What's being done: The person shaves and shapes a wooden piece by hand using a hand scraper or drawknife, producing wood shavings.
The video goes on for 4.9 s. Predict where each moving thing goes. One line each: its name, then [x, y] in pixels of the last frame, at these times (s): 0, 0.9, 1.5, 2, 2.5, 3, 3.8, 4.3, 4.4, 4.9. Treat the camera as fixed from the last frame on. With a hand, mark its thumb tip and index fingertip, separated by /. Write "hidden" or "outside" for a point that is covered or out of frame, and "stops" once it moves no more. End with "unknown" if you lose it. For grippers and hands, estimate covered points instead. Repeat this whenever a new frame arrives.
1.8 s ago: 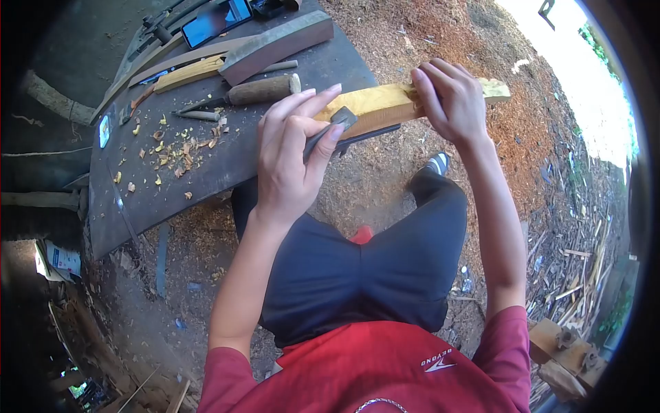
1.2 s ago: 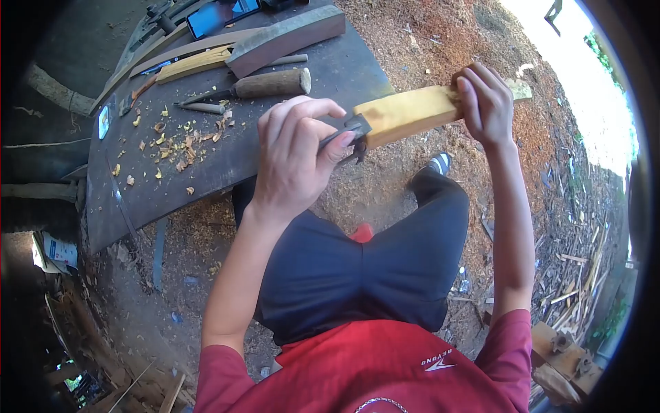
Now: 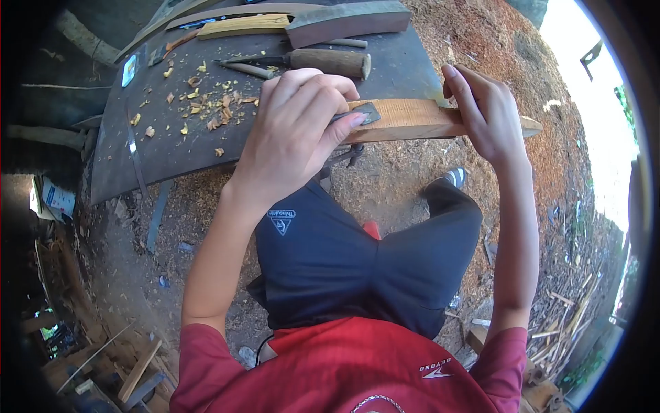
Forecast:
long notched wooden piece: [433, 119] [301, 124] [247, 135] [268, 129] [283, 126] [286, 124] [291, 124] stops
metal C-clamp: [353, 117] [196, 143] [158, 153] [177, 144] [184, 141] [186, 138] [190, 138] [191, 137] [190, 137] [184, 151]
left hand: [359, 121]/[340, 113] [202, 143]/[189, 143] [154, 155]/[150, 157] [175, 146]/[169, 147] [187, 140]/[177, 142] [187, 138]/[178, 142] [194, 139]/[183, 139] [194, 137]/[184, 139] [195, 136]/[183, 138] [185, 160]/[162, 139]
right hand: [447, 71]/[449, 80] [282, 81]/[318, 94] [210, 95]/[247, 99] [246, 82]/[284, 93] [261, 78]/[295, 80] [349, 24]/[376, 23] [357, 34]/[377, 41] [351, 25]/[372, 23] [346, 28]/[367, 24] [347, 34]/[366, 26]

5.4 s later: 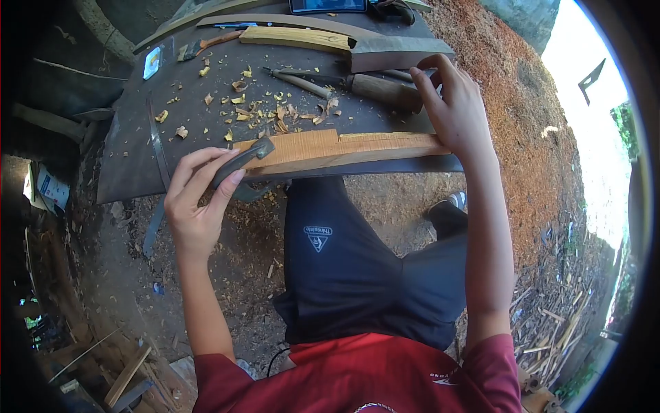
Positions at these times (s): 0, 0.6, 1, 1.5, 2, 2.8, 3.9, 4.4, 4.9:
left hand: [237, 171]/[230, 149] [226, 172]/[222, 152] [236, 163]/[233, 140] [232, 166]/[237, 140] [233, 169]/[239, 142] [230, 167]/[241, 140] [229, 165]/[237, 145] [232, 161]/[241, 140] [234, 162]/[241, 141]
right hand: [416, 73]/[428, 73] [415, 74]/[426, 76] [414, 73]/[423, 76] [414, 73]/[426, 73] [414, 73]/[422, 75] [439, 79]/[440, 84] [269, 207]/[285, 177] [269, 201]/[290, 179] [287, 211]/[293, 198]

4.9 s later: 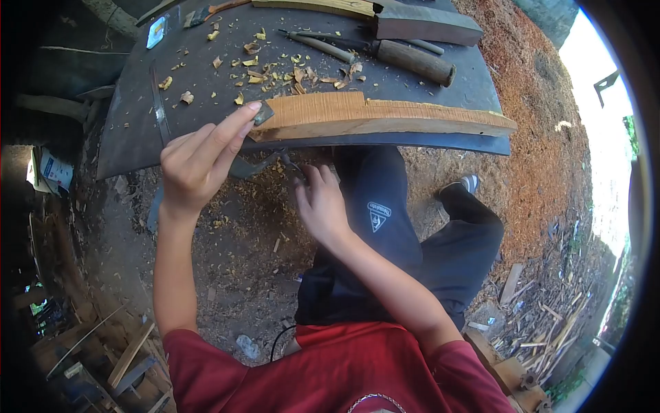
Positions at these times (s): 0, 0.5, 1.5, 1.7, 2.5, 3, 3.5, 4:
right hand: [300, 183]/[307, 169] [289, 185]/[291, 180] [299, 144]/[296, 146] [296, 142]/[280, 157] [334, 159]/[323, 172] [296, 147]/[292, 147] [302, 170]/[289, 189] [375, 205]/[394, 185]

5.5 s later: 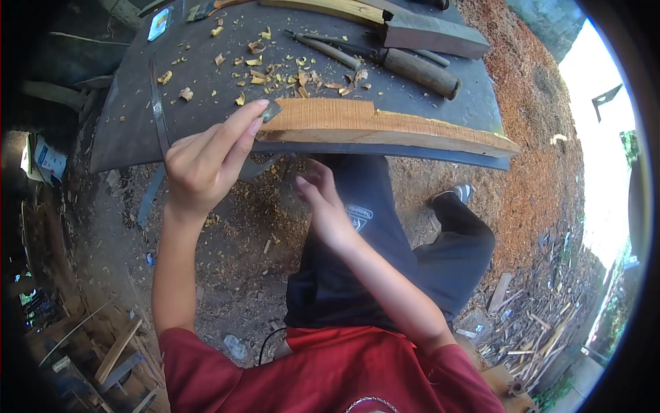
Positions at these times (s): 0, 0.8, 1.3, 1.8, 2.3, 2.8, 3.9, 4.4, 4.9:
metal C-clamp: [269, 113] [268, 113] [268, 113] [269, 112] [268, 113] [268, 113] [252, 123] [259, 121] [243, 126]
left hand: [253, 121]/[259, 98] [252, 121]/[258, 99] [254, 121]/[258, 97] [253, 120]/[258, 97] [253, 121]/[257, 101] [254, 120]/[259, 98] [258, 129]/[258, 105] [259, 134]/[260, 108] [255, 130]/[234, 90]
right hand: [300, 179]/[310, 163] [284, 180]/[295, 158] [288, 169]/[304, 148] [298, 161]/[312, 140] [319, 168]/[319, 163] [326, 144]/[325, 138] [301, 140]/[286, 145] [298, 140]/[282, 145] [290, 144]/[278, 152]

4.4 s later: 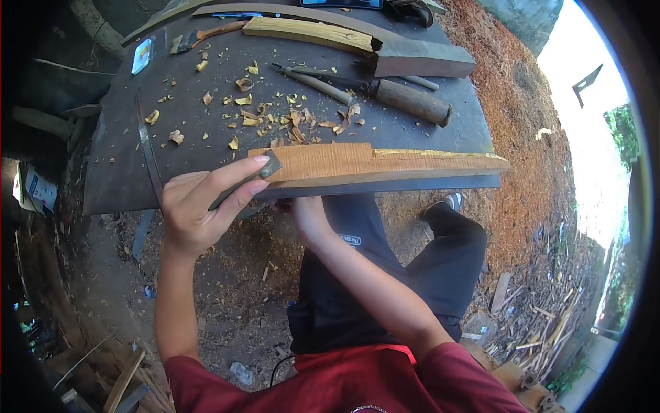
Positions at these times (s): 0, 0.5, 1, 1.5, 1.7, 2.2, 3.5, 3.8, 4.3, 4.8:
metal C-clamp: [258, 171] [243, 179] [248, 174] [255, 166] [256, 166] [255, 171] [253, 171] [252, 172] stops
left hand: [259, 184]/[258, 159] [255, 182]/[230, 143] [211, 173]/[243, 152] [234, 170]/[244, 157] [240, 168]/[244, 158] [236, 158]/[243, 158] [230, 160]/[240, 159] [229, 160]/[241, 159] [221, 164]/[236, 159] [221, 166]/[231, 165]
right hand: [292, 175]/[276, 181] [284, 179]/[273, 188] [278, 183]/[272, 187] [289, 167]/[277, 170] [291, 157]/[278, 162] [293, 182]/[277, 190] [293, 189]/[272, 184] [293, 184]/[272, 179] [292, 180]/[274, 173] [291, 176]/[275, 187]

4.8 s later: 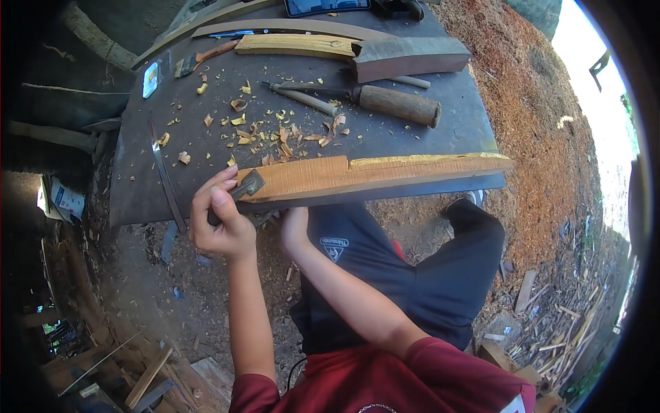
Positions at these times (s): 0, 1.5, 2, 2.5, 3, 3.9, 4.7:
left hand: [212, 188]/[225, 184] [212, 183]/[226, 181] [212, 185]/[225, 185] [220, 207]/[209, 192] [218, 208]/[208, 193] [217, 207]/[208, 191] [220, 198]/[214, 189]
right hand: [297, 184]/[282, 195] [293, 192]/[281, 216] [297, 191]/[282, 211] [296, 191]/[284, 199] [292, 186]/[282, 199] [282, 191]/[288, 211] [295, 232]/[291, 240]

